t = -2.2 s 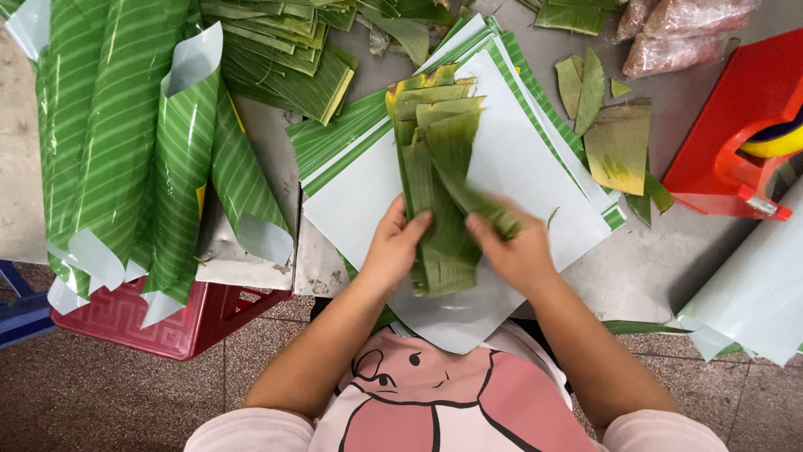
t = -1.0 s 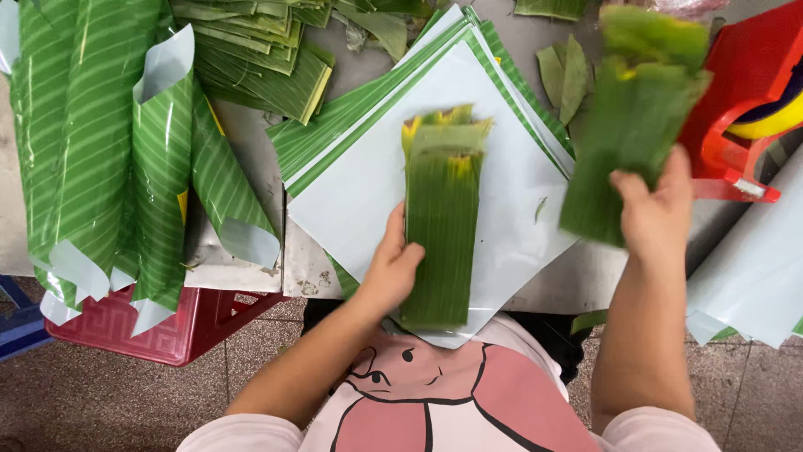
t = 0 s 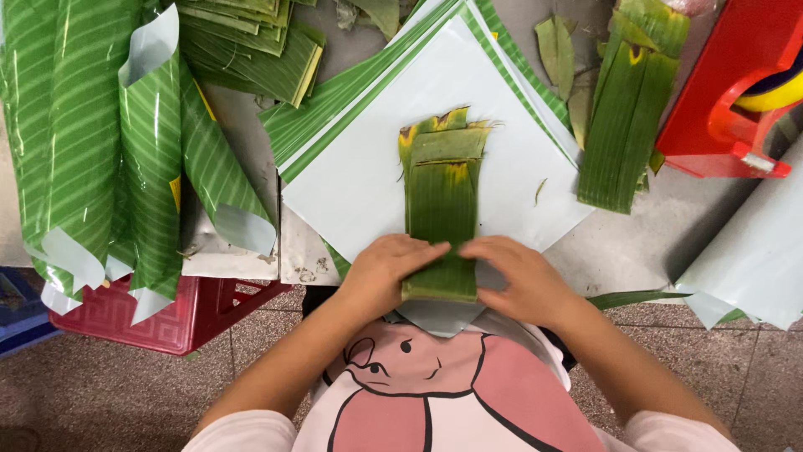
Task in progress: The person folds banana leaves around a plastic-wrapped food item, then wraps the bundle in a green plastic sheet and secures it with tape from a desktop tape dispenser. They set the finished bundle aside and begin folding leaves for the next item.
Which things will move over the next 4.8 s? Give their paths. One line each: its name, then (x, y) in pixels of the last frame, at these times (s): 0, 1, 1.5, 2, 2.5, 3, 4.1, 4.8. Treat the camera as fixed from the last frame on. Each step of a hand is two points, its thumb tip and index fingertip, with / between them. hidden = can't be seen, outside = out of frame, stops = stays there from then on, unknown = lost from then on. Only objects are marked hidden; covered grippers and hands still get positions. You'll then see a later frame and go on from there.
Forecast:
banana leaf stack with yellow-brown tips: (442, 207) (442, 202) (443, 216) (444, 220) (446, 190) (445, 157) (453, 159) hidden
green striped plastic sheet: (383, 178) (384, 179) (383, 185) (383, 185) (390, 181) (400, 172) (415, 176) (461, 180)
left hand: (416, 281)/(446, 245) (448, 316)/(441, 258) (417, 308)/(440, 268) (420, 322)/(437, 284) (445, 260)/(444, 236) (435, 227)/(435, 202) (440, 209)/(435, 182) (462, 181)/(474, 136)
right hand: (481, 290)/(472, 257) (463, 290)/(472, 279) (588, 98)/(583, 84) unknown

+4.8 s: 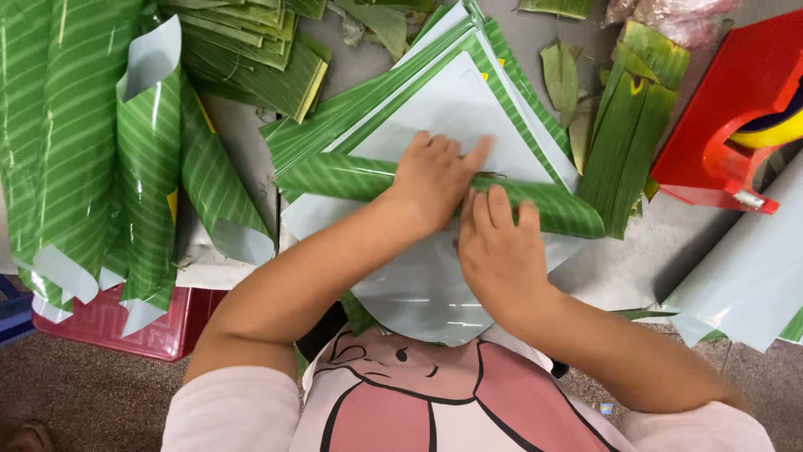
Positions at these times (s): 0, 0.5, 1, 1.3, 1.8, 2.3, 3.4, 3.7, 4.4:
green banana leaf stack: (631, 128) (631, 128) (631, 128) (631, 128) (631, 128) (631, 128) (666, 79) (477, 216) (432, 228)
green striped plastic sheet: (458, 191) (477, 208) (492, 156) (463, 168) (485, 176) (477, 203) (124, 144) stops
green striped plastic sheet: (420, 270) (420, 270) (420, 270) (420, 270) (420, 270) (420, 270) (420, 270) (414, 190) (442, 199)
piece of clear tape: hidden hidden hidden (754, 159) (661, 209) (457, 264) hidden hidden hidden
left hand: (458, 191)/(472, 147) (456, 184)/(465, 173) (440, 272)/(447, 204) (440, 242)/(448, 190) (451, 246)/(458, 185) (446, 248)/(465, 224) (346, 257)/(356, 248) (404, 319)/(408, 311) (409, 333)/(412, 328)
right hand: (468, 228)/(474, 193) (470, 216)/(488, 209) (788, 157)/(764, 163) (779, 166)/(757, 173) (661, 232)/(661, 232) (456, 270)/(463, 264) (660, 148)/(693, 122) (479, 233)/(484, 202) (435, 238)/(439, 231)

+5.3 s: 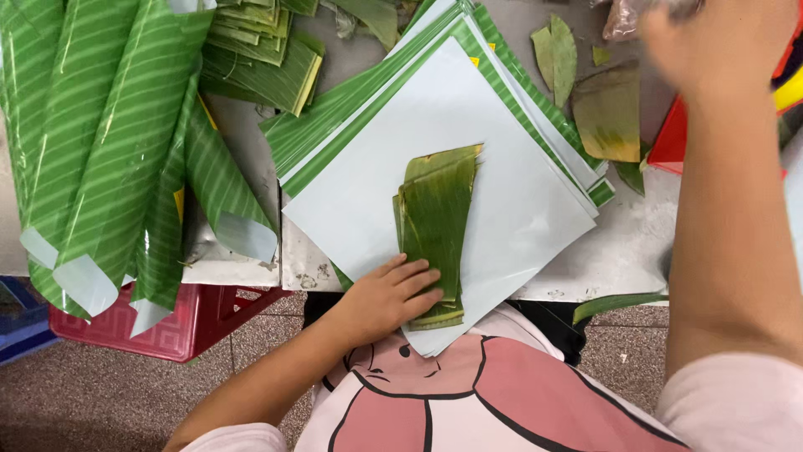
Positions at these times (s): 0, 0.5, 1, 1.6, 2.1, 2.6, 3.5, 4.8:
green banana leaf stack: (437, 232) (436, 205) (446, 177) (444, 166) hidden hidden hidden hidden
green striped plastic sheet: (439, 195) (441, 186) (438, 175) (443, 188) (439, 184) (452, 133) (451, 169) (251, 100)
plastic-wrapped pink food item: (671, 8) (422, 252) hidden hidden hidden hidden hidden hidden
left hand: (413, 306)/(435, 291) (416, 295)/(432, 281) (435, 207)/(426, 192) (438, 227)/(434, 190) (429, 198)/(426, 168) (440, 140)/(447, 113) (436, 245)/(450, 216) (275, 184)/(216, 138)
right hand: (645, 52)/(667, 17) (458, 278)/(439, 245) (457, 249)/(456, 220) (446, 234)/(453, 197) (444, 220)/(448, 181) (453, 168)/(471, 137) (782, 144)/(755, 158) (412, 209)/(422, 201)

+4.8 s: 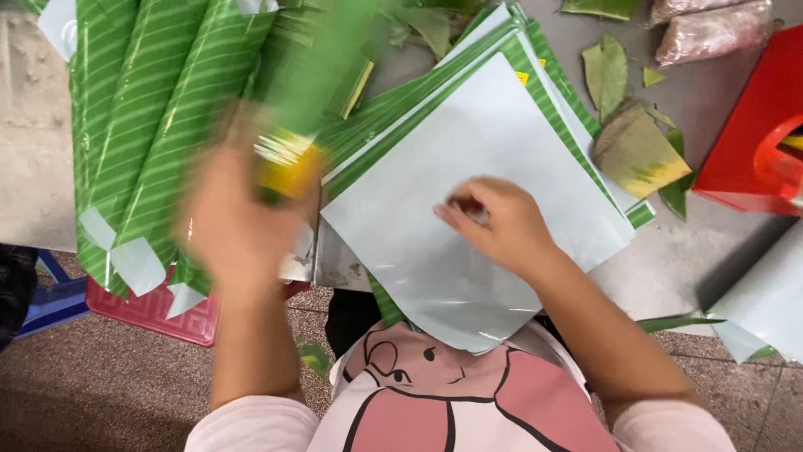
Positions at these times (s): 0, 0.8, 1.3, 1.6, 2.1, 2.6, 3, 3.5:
green striped plastic sheet: (188, 119) (210, 118) (197, 135) stops
green striped plastic sheet: (307, 100) (0, 108) stops
banana leaf stack with pale yellow edge: (341, 85) (341, 85) (317, 74) (308, 72) (322, 151) (333, 223) (339, 209) (420, 180)
left hand: (312, 181)/(261, 133) (233, 159)/(204, 131) (320, 160)/(314, 133) (348, 145)/(347, 119) (345, 155)/(344, 138) (352, 227)/(350, 209) (358, 208)/(357, 191) (446, 228)/(441, 203)
right hand: (441, 215)/(452, 208) (361, 78)/(365, 65) (372, 79)/(365, 62) (363, 71)/(359, 55) (390, 188)/(387, 164) (351, 87)/(359, 78) (346, 65)/(356, 61) (478, 228)/(494, 184)

